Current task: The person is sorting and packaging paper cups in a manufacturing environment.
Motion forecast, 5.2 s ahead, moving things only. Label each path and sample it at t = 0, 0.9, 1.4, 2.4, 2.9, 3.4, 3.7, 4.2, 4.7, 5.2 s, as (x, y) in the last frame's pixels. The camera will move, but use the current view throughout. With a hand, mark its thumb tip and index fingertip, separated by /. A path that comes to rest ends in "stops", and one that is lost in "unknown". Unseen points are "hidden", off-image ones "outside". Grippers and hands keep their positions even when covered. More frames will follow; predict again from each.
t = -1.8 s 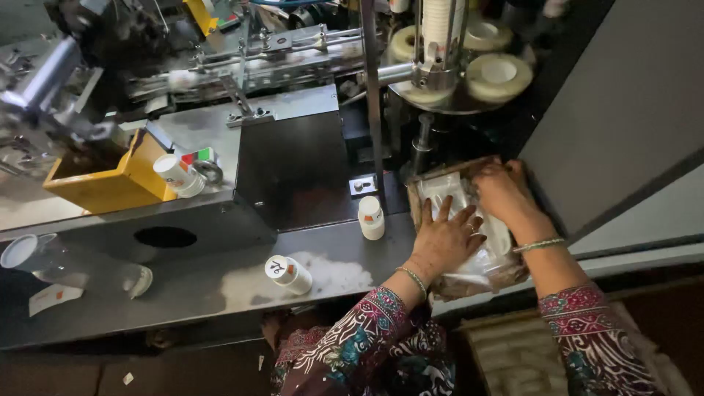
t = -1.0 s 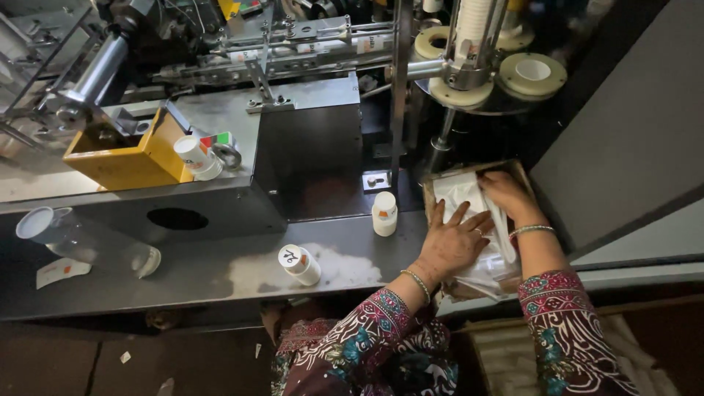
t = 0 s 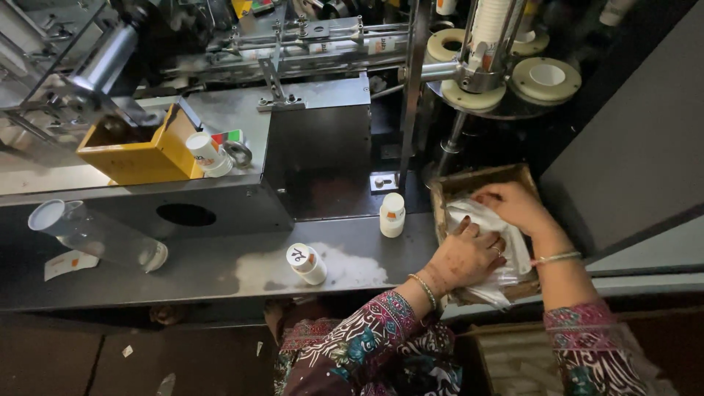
stack of clear plastic bags: (487, 247) (480, 261) (480, 253) (477, 259) stops
left hand: (502, 263)/(501, 246) (499, 264)/(498, 251) (495, 260)/(499, 245) (472, 210)/(464, 201) (470, 211)/(467, 204) (481, 214)/(466, 201) (467, 208)/(461, 201) (470, 205)/(463, 203) (466, 202)/(463, 203) (465, 208)/(457, 201)
right hand: (480, 199)/(474, 196) (464, 200)/(463, 195) (491, 186)/(489, 181) (479, 192)/(477, 184) (476, 195)/(472, 191) (478, 190)/(472, 186) (477, 194)/(472, 190) (474, 197)/(474, 196) (473, 195)/(471, 191) (471, 193)/(466, 189)

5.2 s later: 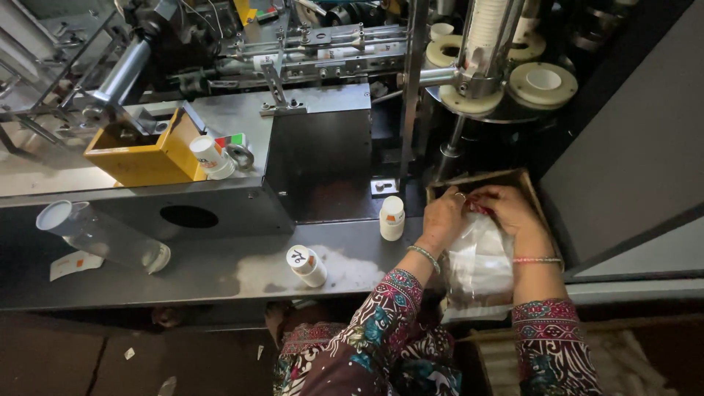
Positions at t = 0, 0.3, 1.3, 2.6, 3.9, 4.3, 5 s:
small red packet: (477, 206) (478, 204) (480, 194) (483, 218) (482, 218) (480, 218) (493, 214)
left hand: (469, 213)/(461, 206) (472, 210)/(464, 206) (461, 207)/(460, 205) (464, 209)/(462, 207) (473, 207)/(477, 206) (474, 201)/(473, 195) (460, 185)/(457, 190)
right hand: (475, 199)/(470, 195) (476, 200)/(472, 196) (484, 194)/(482, 190) (482, 208)/(483, 205) (483, 207)/(483, 203) (480, 210)/(480, 207) (491, 205)/(493, 202)

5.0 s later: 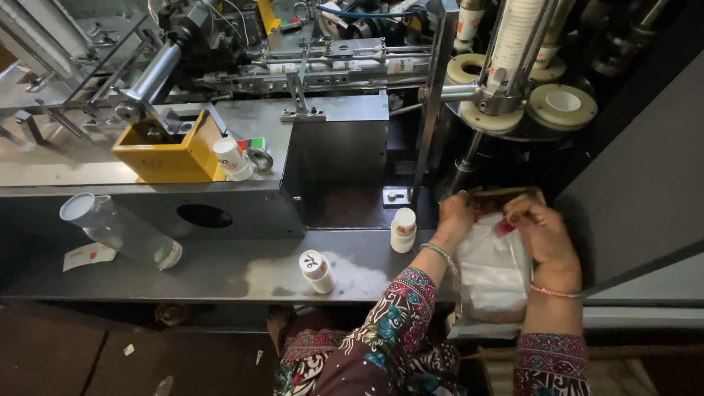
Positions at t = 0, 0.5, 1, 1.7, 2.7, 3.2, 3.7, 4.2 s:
small red packet: (506, 225) (528, 207) (517, 206) (501, 204) (451, 216) (476, 206) (500, 197) (529, 198)
left hand: (473, 197)/(469, 202) (481, 196)/(487, 190) (465, 196)/(462, 198) (472, 242)/(453, 249) (504, 308)/(510, 320) (543, 286)/(561, 304) (534, 262)/(529, 263) (516, 246)/(518, 253)
right hand: (505, 217)/(507, 214) (541, 199)/(540, 198) (477, 222)/(470, 211) (505, 190)/(503, 186) (447, 202)/(445, 203) (404, 189)/(406, 180) (497, 200)/(509, 187) (526, 201)/(525, 188)

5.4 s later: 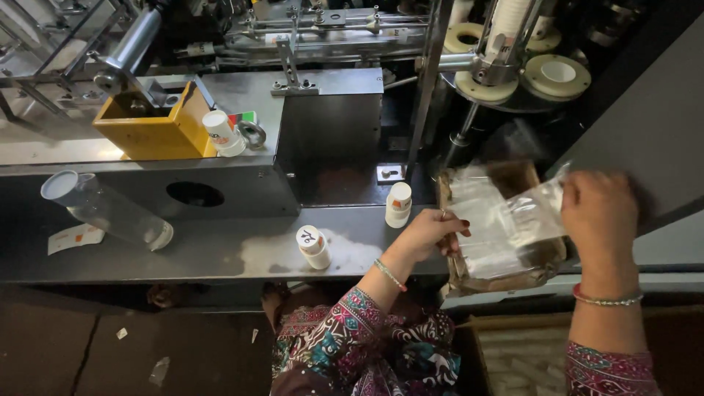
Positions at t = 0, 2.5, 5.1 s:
left hand: (465, 222)/(467, 232) (368, 342)/(369, 349) (362, 350)/(364, 362)
right hand: (567, 184)/(571, 188) (378, 336)/(373, 331) unknown

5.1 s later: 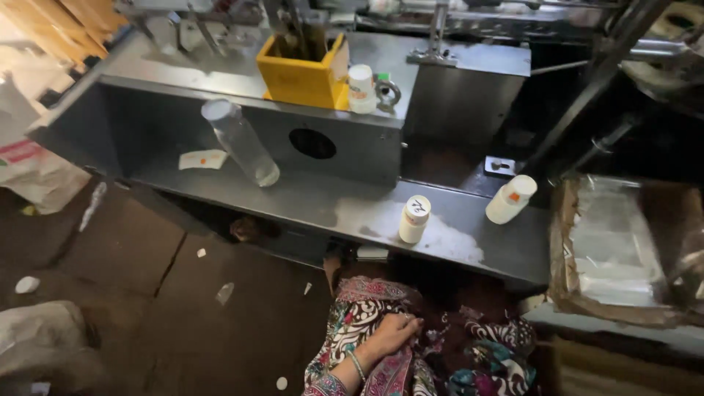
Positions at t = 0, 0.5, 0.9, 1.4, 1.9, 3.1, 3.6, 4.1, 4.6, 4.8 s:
small red packet: hidden (458, 297) (430, 308) (425, 317) (426, 320) stops
left hand: (421, 321)/(419, 333) (421, 318)/(420, 328) (414, 307)/(417, 306) (414, 313)/(418, 312) (417, 316)/(421, 316) (419, 321)/(423, 319) stops

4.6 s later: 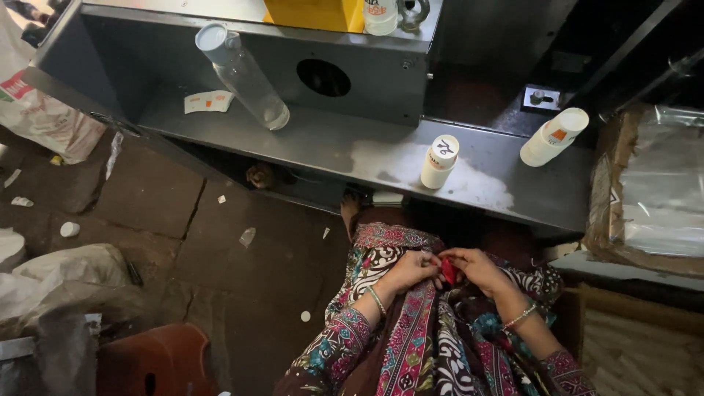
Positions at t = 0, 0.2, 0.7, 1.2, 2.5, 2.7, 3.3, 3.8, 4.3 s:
right hand: (450, 260)/(439, 257) (449, 260)/(438, 256) (448, 254)/(440, 254) (450, 261)/(448, 252) (444, 274)/(443, 270) (445, 274)/(441, 271) (445, 272)/(441, 266) (445, 274)/(443, 268) (446, 275)/(444, 271)

